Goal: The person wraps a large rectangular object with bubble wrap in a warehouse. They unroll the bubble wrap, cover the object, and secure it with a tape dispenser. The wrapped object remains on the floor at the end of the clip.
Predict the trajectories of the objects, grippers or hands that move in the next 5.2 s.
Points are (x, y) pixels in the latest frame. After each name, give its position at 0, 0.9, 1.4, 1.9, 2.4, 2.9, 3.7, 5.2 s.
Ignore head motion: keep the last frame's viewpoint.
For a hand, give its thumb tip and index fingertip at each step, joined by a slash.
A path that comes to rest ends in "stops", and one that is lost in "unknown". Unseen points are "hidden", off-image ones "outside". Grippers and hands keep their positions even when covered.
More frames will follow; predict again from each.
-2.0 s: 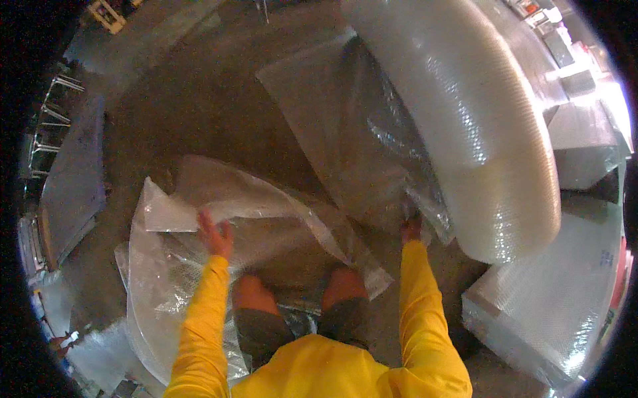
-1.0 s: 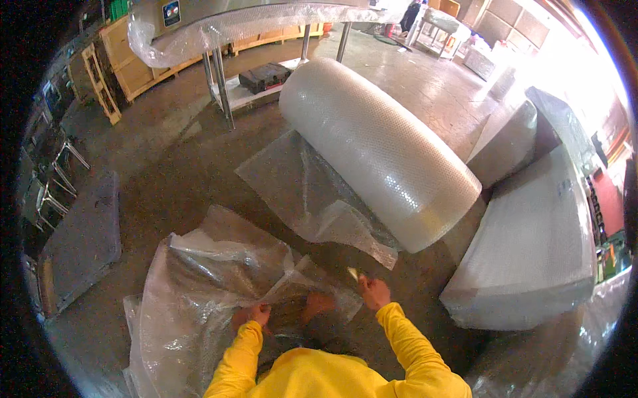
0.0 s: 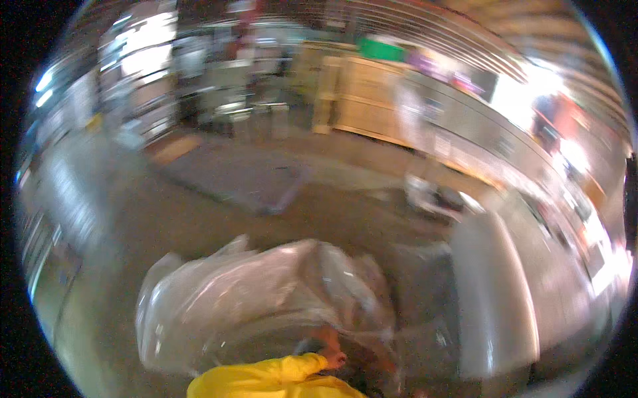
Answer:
cut sheet of bubble wrap: (269, 303) (253, 304) (284, 308) (320, 306) (336, 310) (335, 306) (309, 307) (257, 314)
large roll of bubble wrap: (493, 294) (493, 294) (493, 294) (493, 294) (493, 294) (495, 299) (450, 302) (503, 350)
left hand: (344, 363)/(346, 359) (345, 364)/(347, 360) (339, 365)/(339, 361) (334, 362)/(335, 358) (330, 361)/(331, 357) (326, 368)/(326, 364) (278, 363)/(274, 358) (215, 360)/(202, 351)
right hand: (399, 377)/(406, 370) (376, 367)/(381, 365) outside outside outside (505, 345)/(520, 345) (448, 397)/(443, 396) unknown

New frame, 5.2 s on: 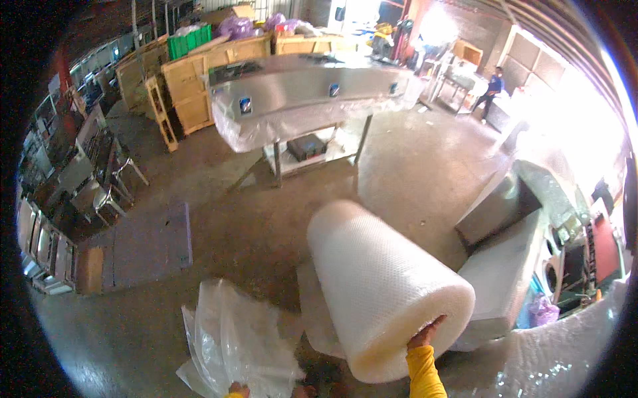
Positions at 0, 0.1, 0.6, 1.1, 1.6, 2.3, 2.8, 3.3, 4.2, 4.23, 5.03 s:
cut sheet of bubble wrap: (237, 343) (236, 347) (226, 364) (221, 274) (286, 208) (310, 165) (322, 159) (358, 147) (392, 134) (392, 134) (397, 128)
large roll of bubble wrap: (384, 289) (403, 314) (440, 334) (431, 314) stops
left hand: (246, 384)/(237, 385) (245, 391)/(236, 393) (204, 331)/(194, 327) (287, 262)/(281, 247) (265, 162)/(264, 167) (246, 165)/(248, 172) (246, 179)/(246, 185) (321, 140)/(321, 143) (400, 135)/(399, 142) (401, 134)/(399, 141) (416, 130)/(412, 135)
right hand: (445, 317)/(430, 304) (460, 315)/(442, 308) (472, 304)/(489, 310) (287, 270)/(294, 240) (384, 201)/(382, 190) (422, 146)/(425, 142) (404, 143)/(408, 138) (399, 155)/(405, 150) (414, 120)/(414, 129) (411, 120)/(410, 128) (409, 121)/(409, 125)

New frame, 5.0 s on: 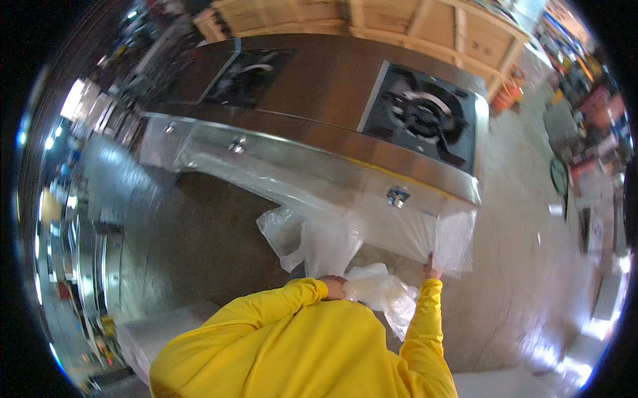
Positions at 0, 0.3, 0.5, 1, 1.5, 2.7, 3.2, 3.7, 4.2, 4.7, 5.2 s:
cut sheet of bubble wrap: (334, 259) (315, 250) (298, 255) (248, 278) (209, 344) (345, 313) (233, 292) hidden (269, 56) outside (208, 26)
left hand: (343, 296)/(345, 288) (333, 291)/(335, 283) (327, 291)/(331, 282) (271, 286)/(273, 272) (230, 290)/(227, 281) (229, 274)/(230, 261) (154, 178)/(169, 167) unknown
right hand: (430, 252)/(430, 254) (426, 252)/(426, 256) (372, 283)/(390, 255) (281, 330)/(285, 311) outside unknown

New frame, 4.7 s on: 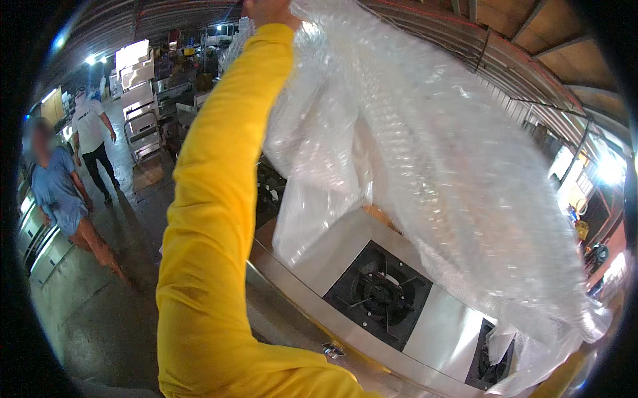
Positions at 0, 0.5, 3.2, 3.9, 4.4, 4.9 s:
cut sheet of bubble wrap: (419, 169) (393, 222) (427, 343) (500, 311) stops
left hand: outside (242, 150)/(248, 143) unknown
right hand: (589, 334)/(597, 325) (570, 369)/(578, 362) outside outside outside outside

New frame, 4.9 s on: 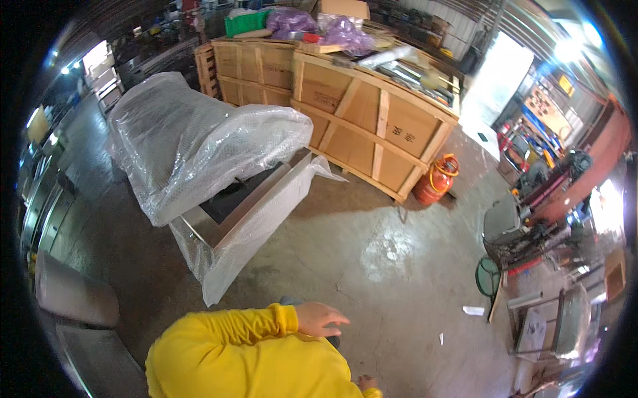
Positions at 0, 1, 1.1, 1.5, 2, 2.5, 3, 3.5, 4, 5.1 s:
cut sheet of bubble wrap: (199, 144) (199, 144) (199, 144) (199, 144) (199, 144) (199, 144) (199, 144) (199, 144) (199, 144) (217, 128)
left hand: (332, 335)/(341, 322) (255, 167)/(243, 163) (240, 155)/(232, 155) (224, 131)/(221, 124) (226, 107)/(218, 105) (256, 141)/(249, 137) (262, 193)/(252, 179) (248, 186)/(236, 174) (254, 195)/(240, 185) (166, 198)/(165, 175)
right hand: (358, 378)/(361, 377) (338, 226)/(340, 227) (340, 224)/(341, 225) (341, 196)/(343, 195) (335, 181)/(336, 180) (330, 243)/(331, 243) (361, 300)/(361, 300) (374, 326)/(371, 324) (362, 302)/(362, 301) (333, 137)/(328, 128)

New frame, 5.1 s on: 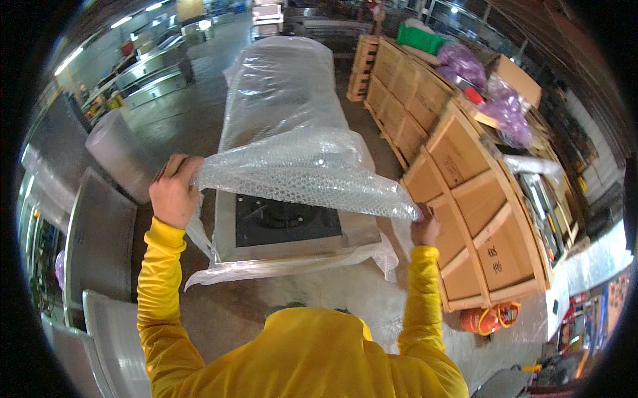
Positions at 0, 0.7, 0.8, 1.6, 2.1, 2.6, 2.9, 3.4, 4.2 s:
cut sheet of bubble wrap: (294, 139) (282, 33) (271, 38) (281, 194) (291, 202) (280, 191) (274, 187) (286, 186) (276, 183)
left hand: (190, 186)/(198, 166) (76, 75)/(71, 77) (68, 116)/(62, 109) (174, 292)/(172, 283) (169, 267)/(179, 274) (186, 262)/(190, 267) (167, 262)/(174, 273) (157, 262)/(162, 263) (159, 259)/(163, 267)
right hand: (418, 221)/(419, 208) (522, 53)/(528, 41) (519, 89)/(523, 70) (434, 255)/(430, 236) (428, 255)/(418, 263) (420, 218)/(419, 218) (435, 188)/(440, 192) (435, 212)/(434, 213) (439, 206)/(442, 213)

